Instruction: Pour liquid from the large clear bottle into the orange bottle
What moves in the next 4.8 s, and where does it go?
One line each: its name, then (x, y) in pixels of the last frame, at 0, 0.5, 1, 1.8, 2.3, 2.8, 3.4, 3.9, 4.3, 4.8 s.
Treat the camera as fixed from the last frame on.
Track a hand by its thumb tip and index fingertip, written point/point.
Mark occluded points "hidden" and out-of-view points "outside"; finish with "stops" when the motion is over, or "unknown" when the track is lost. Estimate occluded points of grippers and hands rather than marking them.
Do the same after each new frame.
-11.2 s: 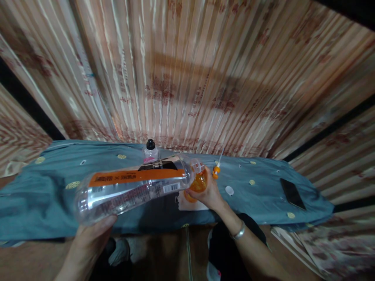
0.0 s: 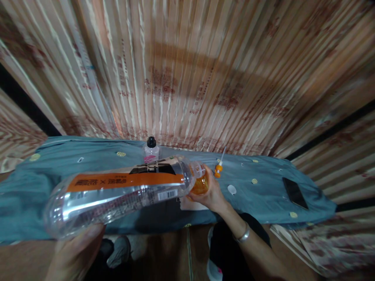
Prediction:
large clear bottle with orange label: hidden hidden (127, 193) (138, 188) (139, 186) (143, 178) (138, 181) (134, 184) stops

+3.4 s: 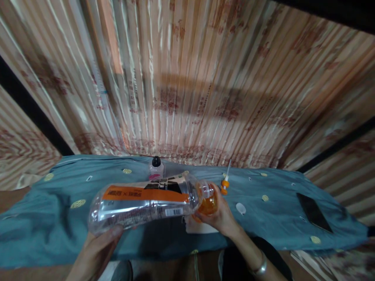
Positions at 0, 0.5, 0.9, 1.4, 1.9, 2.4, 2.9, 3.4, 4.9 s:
large clear bottle with orange label: (146, 203) (143, 206) (141, 209) stops
left hand: (123, 222)/(122, 198) (121, 224)/(113, 196) (122, 226)/(113, 196) (124, 225)/(115, 193) (123, 223)/(116, 196) (123, 224)/(118, 197) (118, 227)/(113, 199) (120, 227)/(111, 197) (121, 226)/(114, 199)

